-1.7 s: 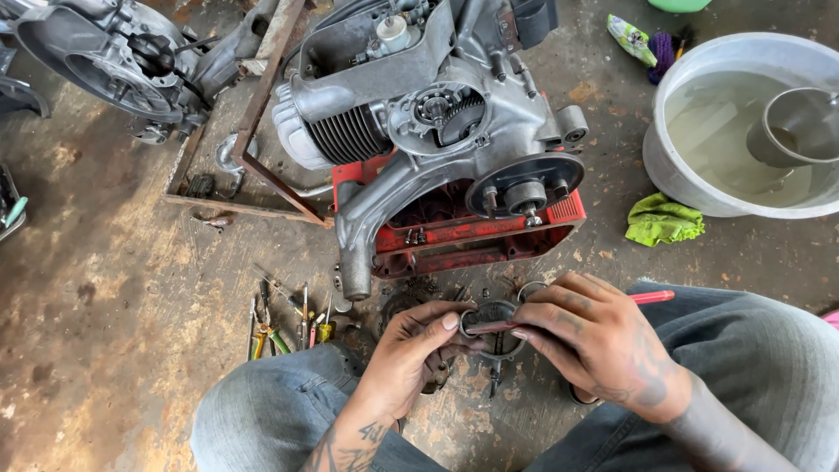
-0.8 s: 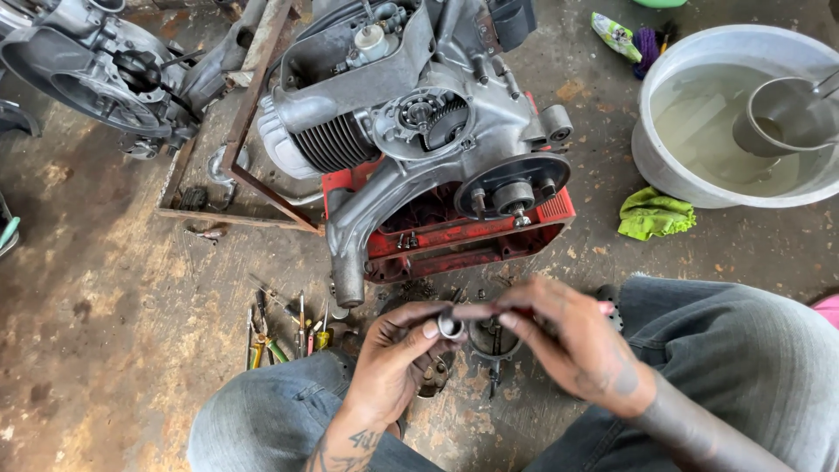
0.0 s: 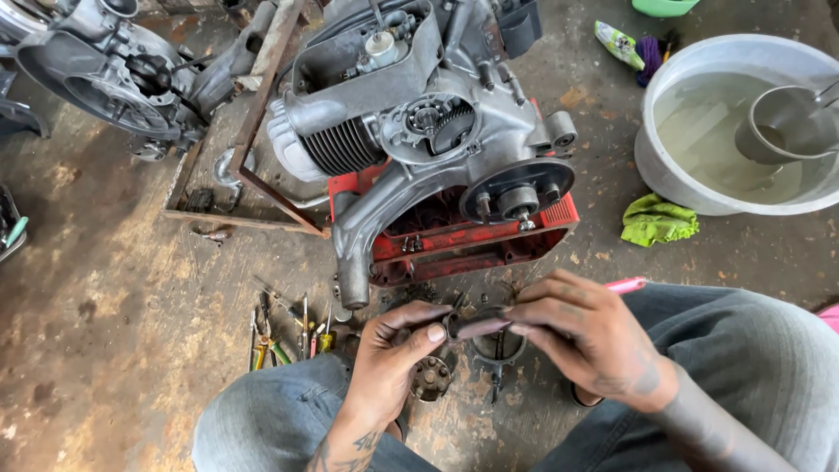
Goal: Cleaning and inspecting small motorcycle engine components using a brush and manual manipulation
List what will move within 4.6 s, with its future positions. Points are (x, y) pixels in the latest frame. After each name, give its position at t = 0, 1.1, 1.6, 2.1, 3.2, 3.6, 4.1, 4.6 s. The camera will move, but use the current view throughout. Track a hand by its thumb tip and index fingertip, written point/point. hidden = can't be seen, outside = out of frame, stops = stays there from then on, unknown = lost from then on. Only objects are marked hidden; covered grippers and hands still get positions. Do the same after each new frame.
pink-handled toothbrush: (551, 307) (560, 322) (549, 349) (565, 339) (570, 289) (542, 314) (550, 293) (538, 318)
small metal spring cup: (450, 325) (449, 316) (460, 333) (458, 331) (447, 323) (447, 330) (451, 333) (460, 340)
left hand: (441, 334)/(446, 314) (447, 329)/(445, 306) (461, 349)/(461, 324) (457, 351)/(459, 325) (442, 335)/(441, 310) (429, 334)/(442, 313) (431, 334)/(444, 315) (443, 348)/(459, 325)
right hand: (518, 334)/(508, 317) (517, 337)/(504, 311) (530, 363)/(513, 348) (519, 344)/(516, 338) (530, 312)/(511, 285) (516, 335)/(499, 314) (525, 313)/(506, 294) (507, 349)/(498, 329)

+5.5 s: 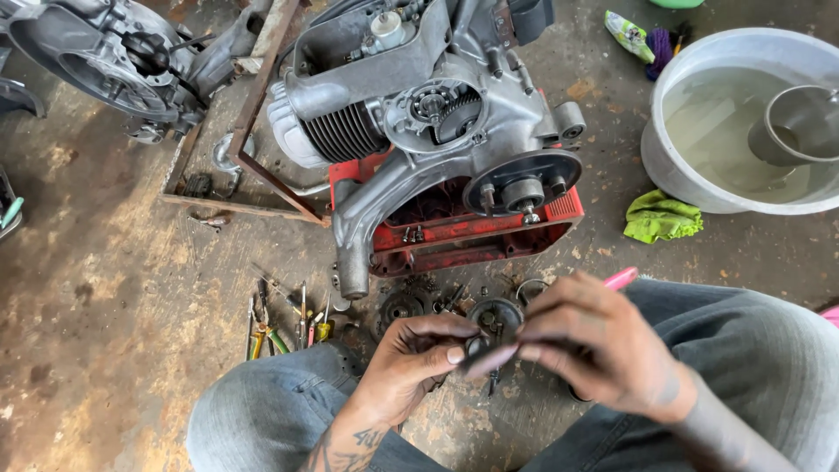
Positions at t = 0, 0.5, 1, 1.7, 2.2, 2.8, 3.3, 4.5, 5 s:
pink-handled toothbrush: (551, 323) (568, 295) (549, 327) (551, 317) (562, 304) (574, 286) (568, 298) (540, 317) (544, 314)
small metal spring cup: (473, 349) (475, 345) (471, 340) (470, 336) (472, 346) (460, 330) (457, 331) (459, 337) (461, 337)
left hand: (459, 356)/(473, 335) (459, 352)/(473, 327) (455, 350)/(464, 325) (454, 346)/(461, 319) (458, 354)/(467, 332) (457, 354)/(451, 309) (456, 353)/(442, 305) (457, 361)/(435, 299) (457, 356)/(447, 306)
right hand: (524, 357)/(525, 342) (539, 320)/(535, 307) (522, 361)/(528, 346) (520, 352)/(524, 335) (533, 332)/(535, 317) (540, 309)/(541, 293) (536, 322)/(534, 308) (520, 340)/(518, 326) (522, 338)/(519, 324)

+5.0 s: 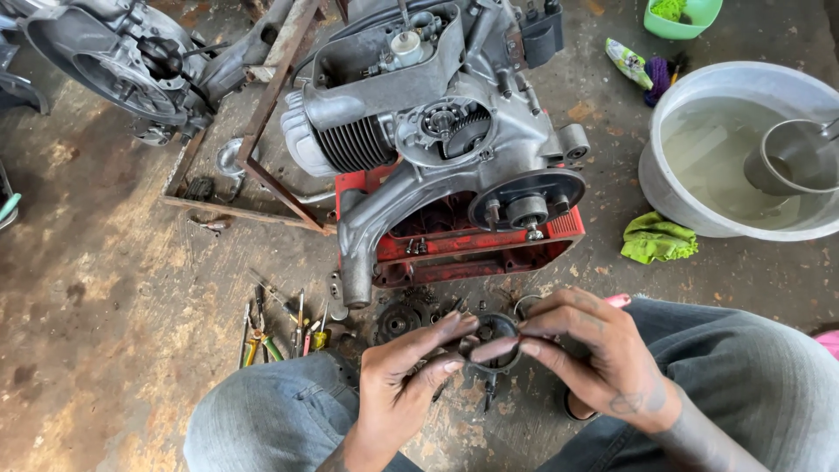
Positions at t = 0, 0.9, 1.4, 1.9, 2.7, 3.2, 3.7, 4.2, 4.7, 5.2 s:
pink-handled toothbrush: (549, 326) (544, 326) (552, 322) (555, 314) (552, 313) (558, 308) (562, 312) (560, 314) (566, 314) (569, 316)
small metal spring cup: (467, 346) (466, 338) (466, 334) (461, 327) (463, 329) (481, 337) (470, 337) (472, 334) (479, 346) (477, 351)
left hand: (462, 365)/(454, 315) (448, 335)/(471, 324) (442, 329)/(458, 327) (441, 326)/(446, 323) (442, 326)/(463, 312) (467, 345)/(475, 318) (460, 345)/(466, 307) (471, 357)/(466, 318) (474, 371)/(474, 334) (476, 378)/(467, 321)
right hand: (527, 350)/(524, 336) (518, 354)/(517, 337) (526, 351)/(523, 335) (527, 339)/(527, 322) (520, 334)/(518, 318) (528, 328)/(523, 310) (530, 335)/(526, 319) (531, 336)/(523, 316) (539, 334)/(532, 319) (535, 342)/(528, 324)

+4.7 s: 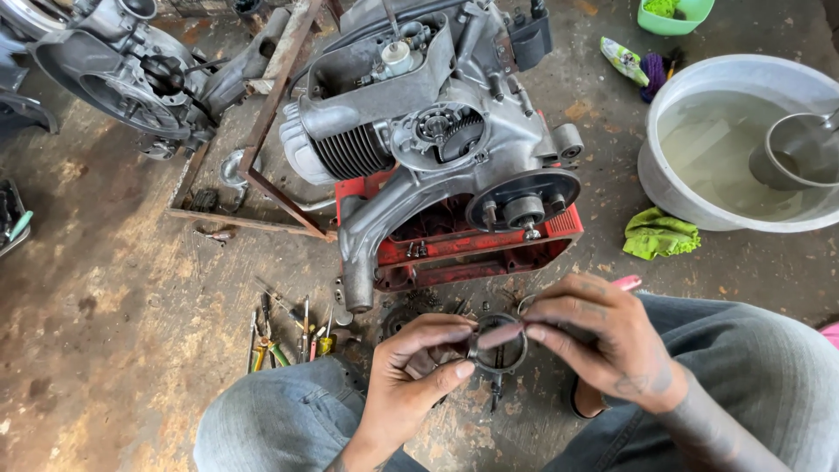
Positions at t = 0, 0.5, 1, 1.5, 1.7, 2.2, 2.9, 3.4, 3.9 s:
pink-handled toothbrush: (558, 312) (561, 314) (560, 326) (632, 314) (655, 336) (642, 359) (598, 352) (586, 347) (586, 345)
small metal spring cup: (473, 346) (470, 351) (471, 355) (479, 330) (479, 330) (426, 374) hidden hidden hidden
left hand: (469, 371)/(468, 334) (470, 377)/(460, 322) (466, 378)/(456, 322) (477, 347)/(482, 327) (478, 342)/(474, 333) (429, 383)/(431, 380) (415, 420)/(410, 418) (421, 415)/(416, 417) (406, 420)/(418, 413)
right hand: (533, 332)/(525, 318) (528, 341)/(521, 323) (530, 353)/(520, 334) (593, 320)/(595, 302) (622, 335)/(624, 323) (607, 353)/(607, 341) (577, 349)/(575, 339) (565, 344)/(564, 337) (564, 340)/(564, 333)

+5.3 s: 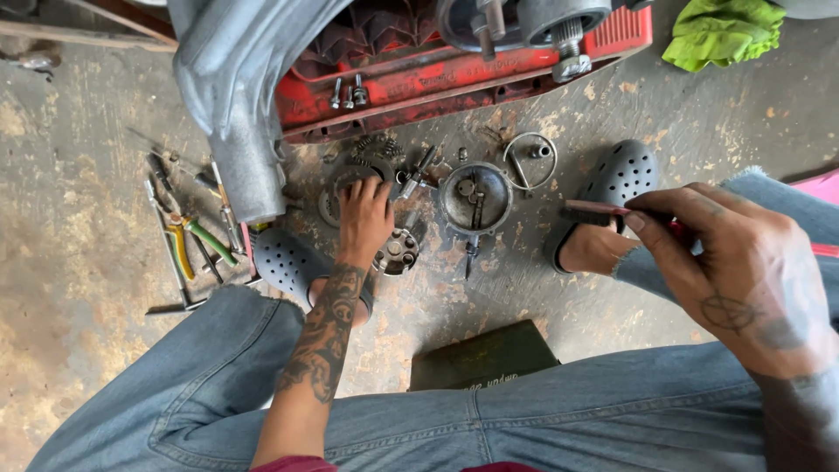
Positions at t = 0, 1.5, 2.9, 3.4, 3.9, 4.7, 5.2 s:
pink-handled toothbrush: (695, 231) (682, 251) outside (799, 431) outside outside outside
small metal spring cup: hidden hidden (458, 464) (487, 402) outside outside outside
left hand: (389, 202)/(388, 182) (393, 177)/(385, 165) outside/(460, 396) (485, 447)/(461, 374) outside outside/(569, 445) outside/(543, 471)
right hand: (641, 222)/(647, 209) (615, 252)/(615, 235) (762, 421)/(782, 374) (692, 430)/(684, 391) (773, 453)/(773, 435) outside outside

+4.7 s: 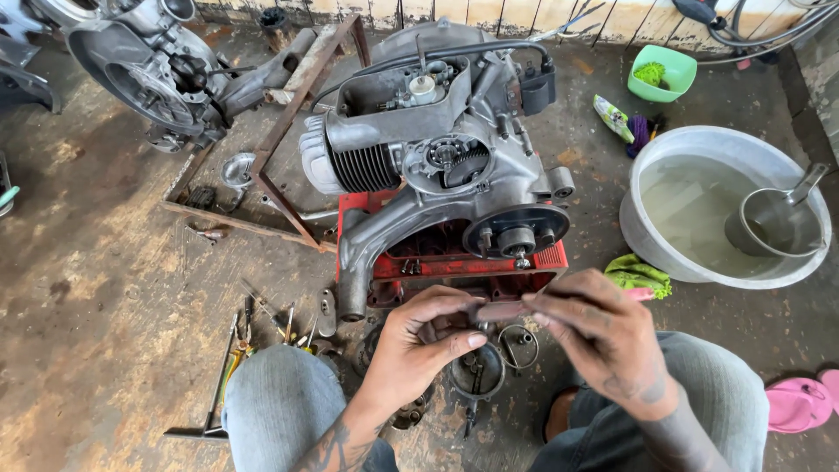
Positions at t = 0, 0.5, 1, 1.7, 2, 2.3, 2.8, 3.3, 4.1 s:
pink-handled toothbrush: (564, 303) (557, 302) (552, 301) (551, 293) (546, 295) (540, 299) (539, 307) (536, 310) (536, 317)
small metal spring cup: (481, 323) (475, 317) (476, 317) (473, 308) (472, 303) (470, 304) stops
left hand: (483, 343)/(482, 305) (474, 339)/(474, 307) (477, 338)/(478, 302) (469, 320)/(480, 290) (466, 318)/(474, 287) (462, 321)/(470, 290) (472, 333)/(475, 299) (471, 335)/(470, 299) (471, 333)/(465, 302)
right hand: (541, 319)/(528, 300) (532, 321)/(519, 298) (527, 312)/(519, 294) (529, 307)/(521, 288) (524, 307)/(516, 288) (517, 309)/(511, 290) (511, 314)/(503, 297) (505, 322)/(499, 302) (506, 325)/(501, 308)

